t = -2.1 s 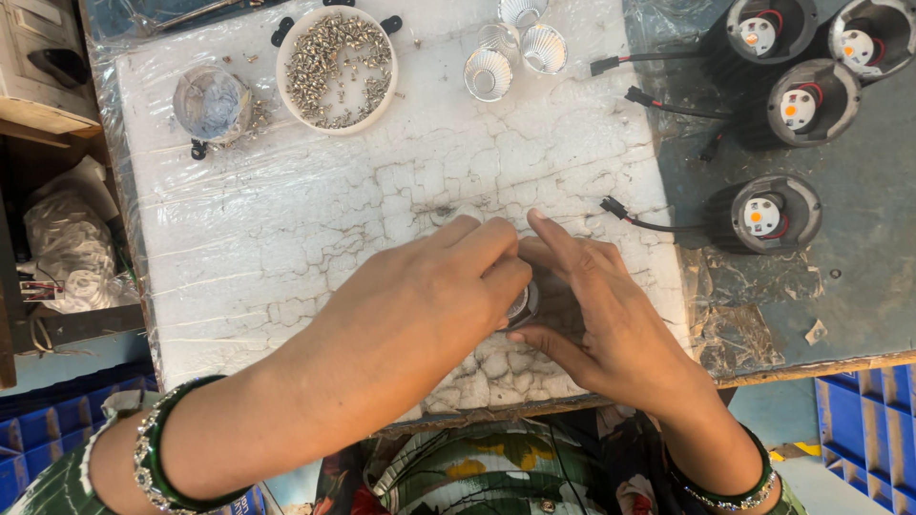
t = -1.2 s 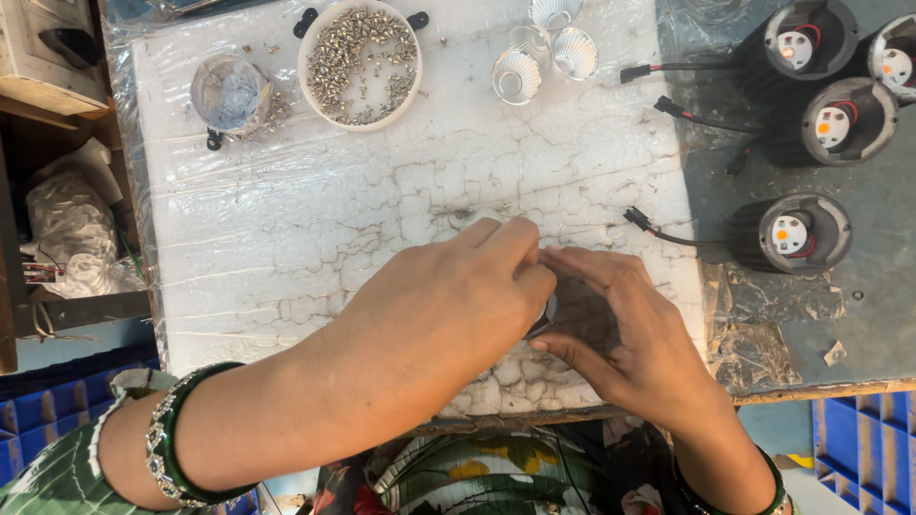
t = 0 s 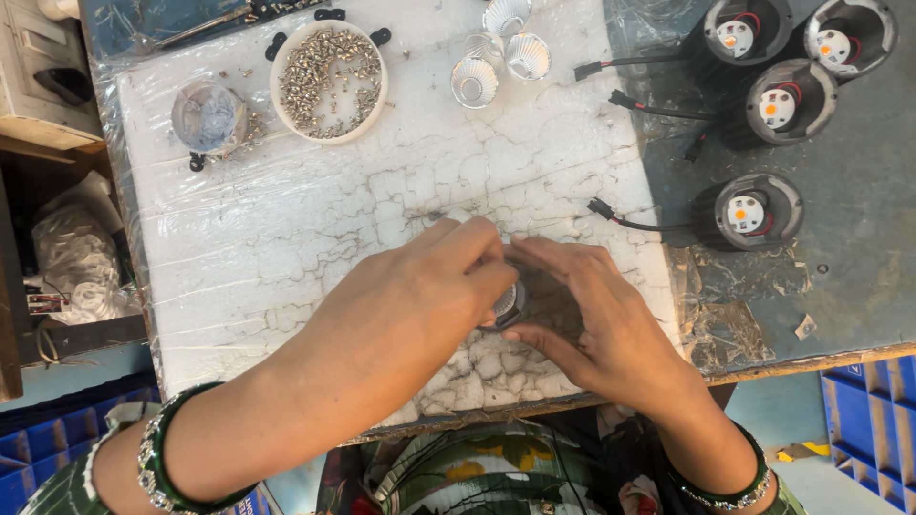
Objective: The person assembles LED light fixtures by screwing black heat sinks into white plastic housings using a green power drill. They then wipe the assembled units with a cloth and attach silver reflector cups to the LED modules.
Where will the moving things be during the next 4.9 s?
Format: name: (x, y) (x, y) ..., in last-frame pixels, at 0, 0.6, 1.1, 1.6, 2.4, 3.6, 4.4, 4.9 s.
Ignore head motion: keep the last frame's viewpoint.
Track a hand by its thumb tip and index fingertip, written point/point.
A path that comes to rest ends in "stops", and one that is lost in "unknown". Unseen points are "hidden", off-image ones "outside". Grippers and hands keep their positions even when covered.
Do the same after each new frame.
black LED heat sink housing: (505, 302) (502, 300) (500, 304) (491, 296) (496, 300) outside stops
black LED heat sink housing: (749, 213) (749, 213) (749, 213) (749, 213) (749, 213) (749, 213) (555, 300) (555, 298)
silver reflector cup: (504, 300) (498, 297) (497, 302) (490, 296) (492, 302) outside stops
silver reflector cup: (474, 82) (474, 82) (474, 82) (474, 82) (474, 82) (474, 82) (475, 96) (488, 196)
left hand: (471, 317)/(484, 296) (490, 324)/(486, 295) (486, 328)/(491, 294) (482, 285)/(482, 258) (483, 292)/(480, 270) (454, 235)/(464, 213) (459, 126)/(449, 115) (486, 233)/(474, 216)
right hand: (509, 340)/(525, 241) (508, 337)/(522, 239) (505, 340)/(518, 240) (510, 344)/(520, 307) (489, 346)/(522, 314) (714, 232)/(818, 155) (547, 345)/(548, 251) (544, 346)/(552, 249)

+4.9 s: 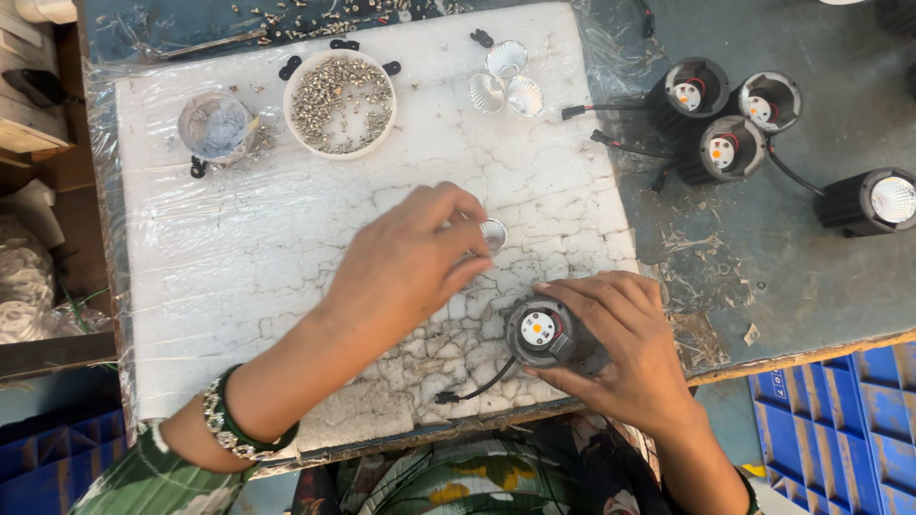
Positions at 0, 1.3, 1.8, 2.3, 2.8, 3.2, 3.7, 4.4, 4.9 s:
black LED heat sink housing: (545, 332) (551, 335) (548, 337) (537, 334) (527, 332) (539, 339) (546, 349) (762, 268) (845, 240)
silver reflector cup: (490, 236) (550, 334) (548, 336) (540, 335) (534, 332) (539, 338) (542, 350) (782, 270) (869, 237)
left hand: (486, 269)/(475, 253) (495, 363)/(519, 322) (502, 367)/(533, 323) (527, 372)/(539, 318) (511, 329)/(511, 286) (523, 330)/(520, 305) (526, 343)/(514, 314) (480, 287)/(500, 272) (489, 301)/(506, 285)
right hand: (532, 376)/(545, 287) (543, 384)/(588, 325) (548, 378)/(597, 312) (628, 368)/(695, 275) (577, 374)/(595, 351) (548, 380)/(569, 349) (532, 390)/(564, 362) (742, 309)/(803, 287) (766, 244)/(880, 218)

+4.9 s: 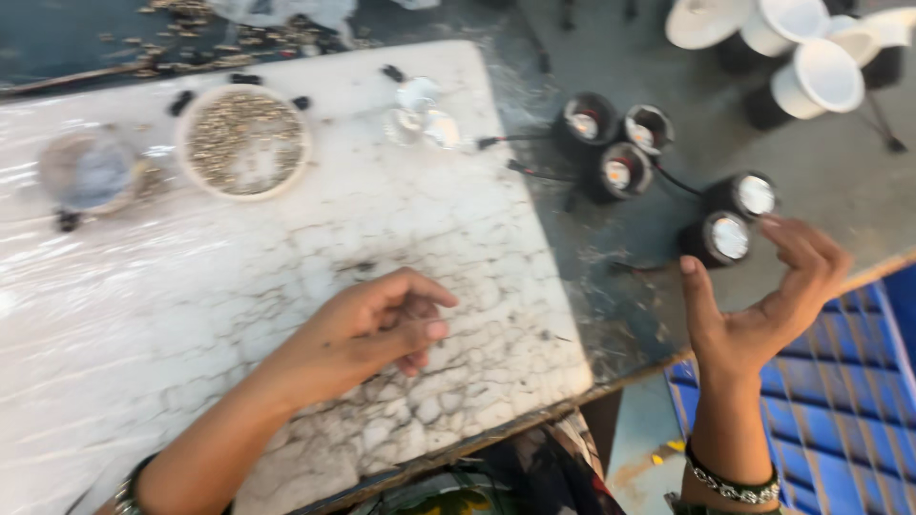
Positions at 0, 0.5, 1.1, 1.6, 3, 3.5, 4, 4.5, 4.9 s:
black LED heat sink housing: (618, 173) (625, 186) (471, 356) (476, 355) (492, 349) (490, 349) (476, 351) (467, 354) (468, 356)
silver reflector cup: (405, 126) (407, 127) (410, 128) (463, 343) (486, 351) (491, 352) (475, 351) (466, 355) (467, 356)
left hand: (438, 331)/(452, 312) (418, 213)/(409, 164) (426, 158)/(404, 104) (463, 372)/(470, 317) (478, 395)/(469, 340) (486, 393)/(484, 331) (459, 350)/(453, 313) (456, 351)/(449, 332) (449, 348)/(450, 331)
right hand: (670, 250)/(749, 224) (602, 196)/(659, 157) (464, 400)/(496, 305) (468, 400)/(509, 289) (480, 393)/(514, 307) (484, 393)/(494, 346) (480, 389)/(500, 353) (471, 397)/(492, 364) (463, 405)/(494, 355)

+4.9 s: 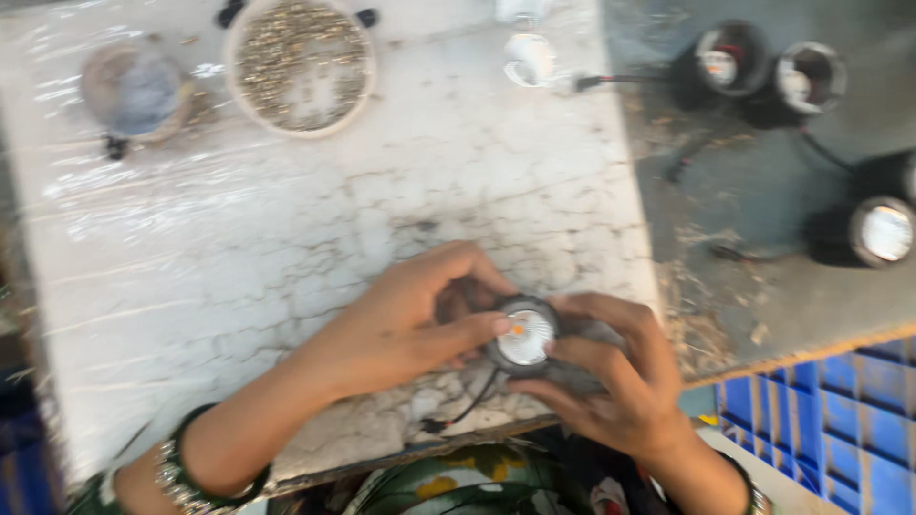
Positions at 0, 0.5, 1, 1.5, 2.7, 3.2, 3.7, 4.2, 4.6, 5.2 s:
black LED heat sink housing: (525, 336) (715, 214) (750, 196) stops
black LED heat sink housing: (801, 82) (801, 82) (801, 82) (601, 311) (526, 324) (517, 322) (514, 323) (514, 325) (514, 326) (521, 336)
silver reflector cup: (525, 338) (726, 214) (767, 193) stops
silver reflector cup: (530, 60) (530, 60) (530, 60) hidden (539, 339) (533, 338) (532, 334) (534, 333) (539, 334) (549, 347)
left hand: (503, 324)/(503, 303) (474, 295)/(485, 281) (491, 307)/(500, 288) (478, 95)/(516, 69) (515, 361)/(519, 340) (515, 397)/(523, 370) (485, 391)/(523, 354) (514, 380)/(512, 365) (527, 377)/(512, 361) (531, 336)/(524, 319)
right hand: (511, 384)/(554, 338) (690, 263)/(781, 174) (751, 117)/(870, 30) (611, 352)/(631, 246) (496, 370)/(547, 288) (517, 358)/(548, 287) (509, 369)/(548, 286) (511, 372)/(551, 288) (511, 373)/(552, 290) (507, 379)/(552, 293)

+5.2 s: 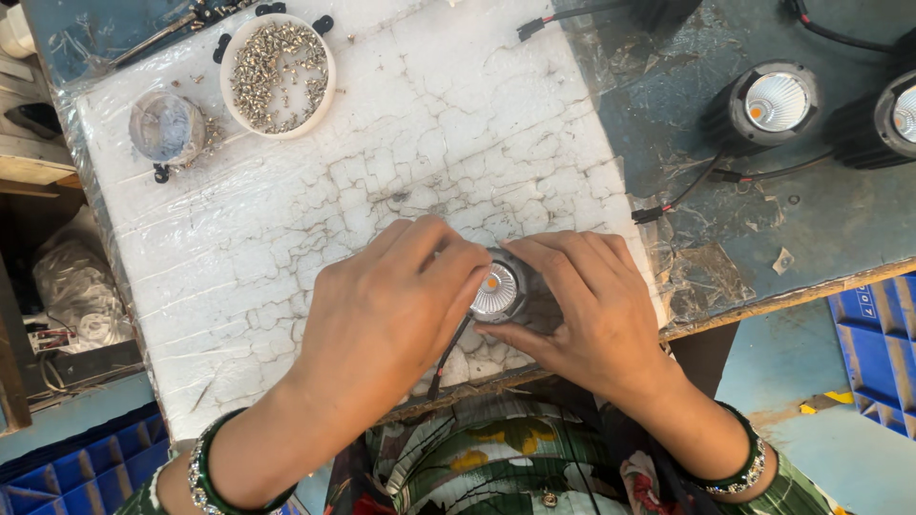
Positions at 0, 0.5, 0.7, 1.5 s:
left hand: (483, 282)/(475, 267) (483, 279)/(483, 262) (488, 276)/(487, 257) (492, 279)/(492, 259)

